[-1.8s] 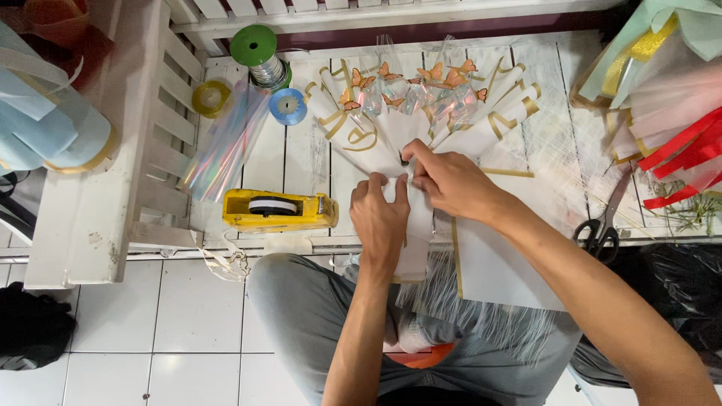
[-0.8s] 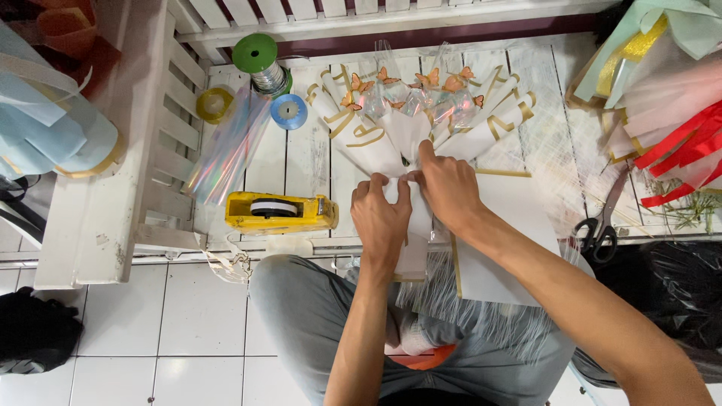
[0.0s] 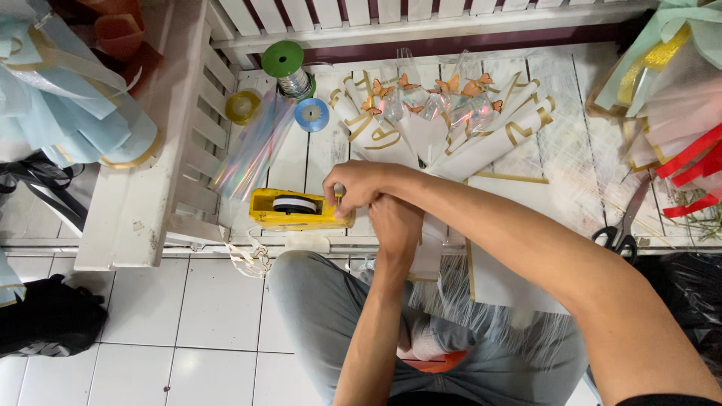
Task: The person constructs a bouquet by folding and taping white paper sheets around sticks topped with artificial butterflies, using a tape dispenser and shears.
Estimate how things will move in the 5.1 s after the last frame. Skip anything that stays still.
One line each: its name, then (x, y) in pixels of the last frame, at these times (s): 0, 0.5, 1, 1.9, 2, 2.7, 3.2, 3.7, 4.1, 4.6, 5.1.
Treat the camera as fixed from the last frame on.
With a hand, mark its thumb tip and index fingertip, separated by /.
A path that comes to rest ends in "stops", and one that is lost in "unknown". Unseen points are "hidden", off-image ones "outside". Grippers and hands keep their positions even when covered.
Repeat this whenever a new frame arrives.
white paper sheet with gold border: (517, 231) (517, 231) (517, 231) (517, 231) (517, 231) (517, 231) (517, 231) (517, 231) (526, 247) (537, 251) (571, 301)
left hand: (399, 199)/(392, 201) (393, 205)/(388, 205) (408, 189)/(406, 186) (409, 198)/(409, 197) (400, 195)/(402, 195) (394, 191)/(394, 190) (396, 187)/(385, 188) (396, 194)/(368, 178) (392, 204)/(369, 185) (503, 314)/(520, 318) (523, 289)/(506, 301)
right hand: (338, 219)/(333, 204) (343, 208)/(346, 207) (350, 208)/(353, 213) (419, 192)/(391, 158) (417, 193)/(393, 157) (419, 193)/(397, 150) (424, 195)/(404, 146) (424, 197)/(405, 150) (471, 273)/(464, 236) (566, 301)/(556, 283) (588, 326)/(603, 316)

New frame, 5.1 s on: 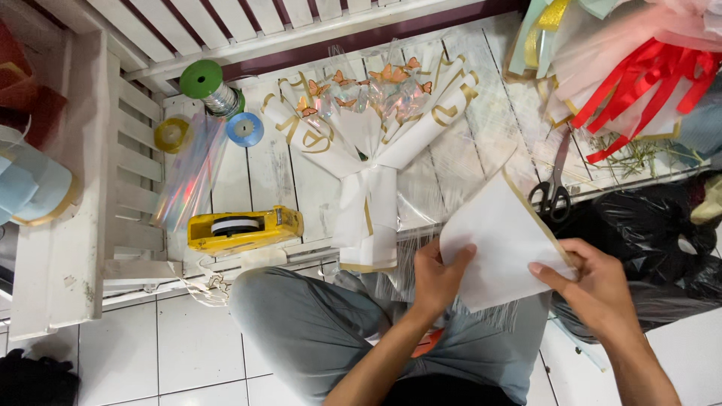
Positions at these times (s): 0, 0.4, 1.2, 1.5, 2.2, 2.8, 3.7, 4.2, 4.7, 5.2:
white paper sheet with gold border: (504, 242) (484, 231) (466, 229) (459, 231) (452, 239) (453, 240) (448, 215) (438, 248) (404, 235) (396, 180)
left hand: (470, 244)/(458, 260) (454, 234)/(463, 261) (465, 237)/(486, 232) (472, 236)/(480, 227) (459, 202)/(461, 201) (468, 238)/(467, 223) (454, 229)/(436, 221) (437, 248)/(428, 241) (388, 206)/(385, 213) (379, 174)/(380, 168)
right hand: (534, 266)/(546, 254) (536, 248)/(548, 261) (483, 274)/(487, 290) (489, 276)/(494, 283) (485, 270)/(486, 286) (488, 272)/(488, 285) (480, 243)/(479, 242) (447, 272)/(441, 253) (413, 254)/(410, 249) (393, 202)/(393, 201)

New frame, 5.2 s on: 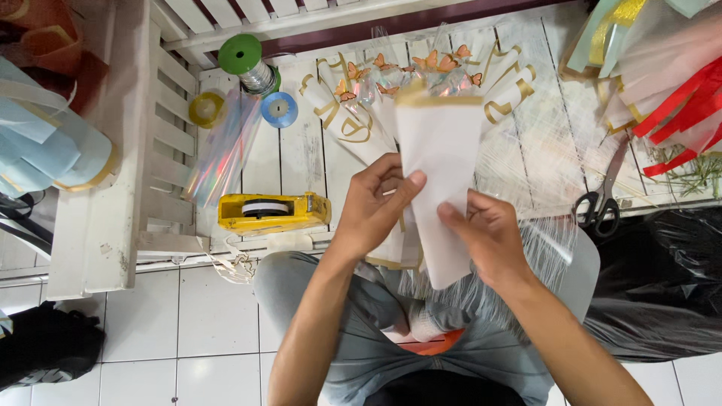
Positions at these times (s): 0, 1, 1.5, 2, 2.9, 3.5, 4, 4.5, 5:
white paper sheet with gold border: (439, 184) (428, 172) (427, 170) (432, 168) (429, 171) (432, 174) (438, 171) stops
left hand: (424, 177)/(424, 170) (404, 190)/(406, 181) (402, 185)/(405, 174) (405, 184)/(406, 170) (406, 198)/(409, 174) (416, 184)/(411, 174) (435, 180)/(418, 177) (435, 171)/(417, 177) (435, 179)/(414, 178)
right hand: (435, 207)/(434, 206) (423, 184)/(424, 186) (416, 178)/(423, 175) (425, 177)/(433, 179) (431, 171)/(435, 178) (429, 175)/(433, 168) (437, 178)/(439, 185) (437, 177)/(437, 180) (468, 166)/(472, 154)

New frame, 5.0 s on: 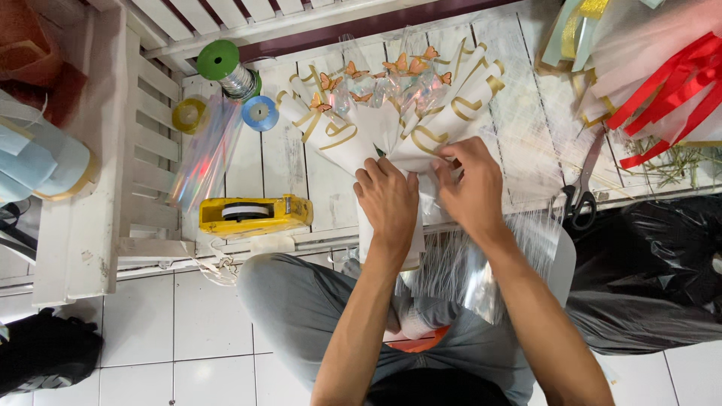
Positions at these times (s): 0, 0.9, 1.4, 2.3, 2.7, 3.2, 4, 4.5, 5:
left hand: (411, 176)/(389, 176) (395, 175)/(389, 175) (393, 176)/(386, 180) (396, 172)/(385, 182) (398, 171)/(385, 183) (395, 177)/(389, 186) (408, 173)/(390, 173) stops
right hand: (437, 163)/(441, 151) (310, 204)/(300, 181) (277, 211)/(280, 206) (275, 210)/(236, 176) (301, 211)/(265, 166) (378, 200)/(358, 140) (418, 171)/(430, 151) (416, 173)/(439, 155) (458, 162)/(462, 155)

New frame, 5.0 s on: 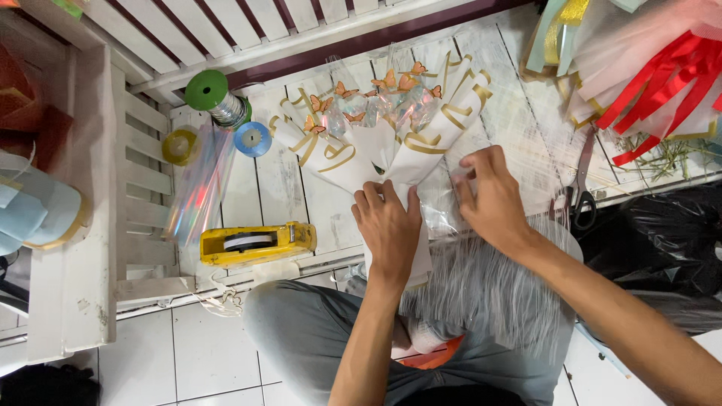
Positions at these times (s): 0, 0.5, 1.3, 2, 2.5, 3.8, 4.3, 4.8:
white paper sheet with gold border: (404, 176) (399, 187) (395, 212) (394, 185) (399, 185) (404, 191) stops
clear cellophane sheet with white stripes: (477, 270) (477, 270) (477, 270) (477, 270) (482, 271) (513, 236) (465, 229) (403, 251)
left hand: (406, 190)/(389, 188) (387, 204)/(385, 191) (379, 207)/(379, 209) (382, 203)/(382, 196) (385, 207)/(386, 199) (507, 255)/(485, 224) (396, 255)/(410, 243) (326, 259)/(339, 240)
right hand: (457, 175)/(461, 167) (396, 191)/(367, 168) (378, 184)/(374, 161) (399, 194)/(406, 191) (456, 213)/(466, 193) (522, 269)/(520, 268) (538, 252)/(554, 183) (490, 220)/(478, 201)

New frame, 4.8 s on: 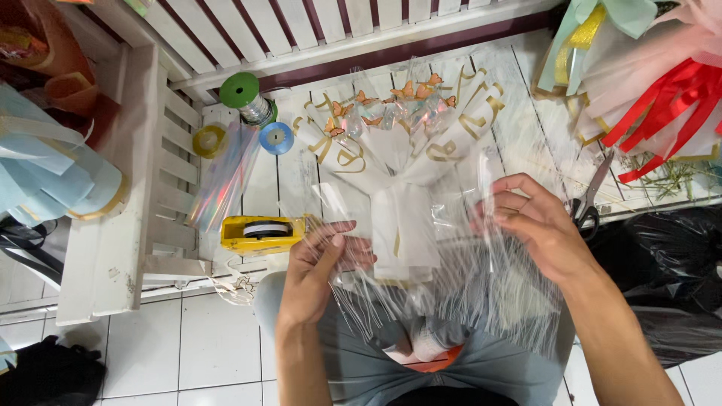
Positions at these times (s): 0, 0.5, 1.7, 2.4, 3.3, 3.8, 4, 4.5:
left hand: (341, 238)/(354, 222) (343, 234)/(353, 224) (387, 229)/(389, 235) (410, 231)/(404, 232) (394, 229)/(387, 231) (392, 236)/(383, 238) stops
right hand: (495, 214)/(485, 197) (505, 185)/(457, 202) (415, 226)/(413, 232) (426, 236)/(426, 247) (433, 221)/(437, 230) (425, 229)/(417, 231) (426, 232)/(419, 226) (419, 228)/(420, 220)

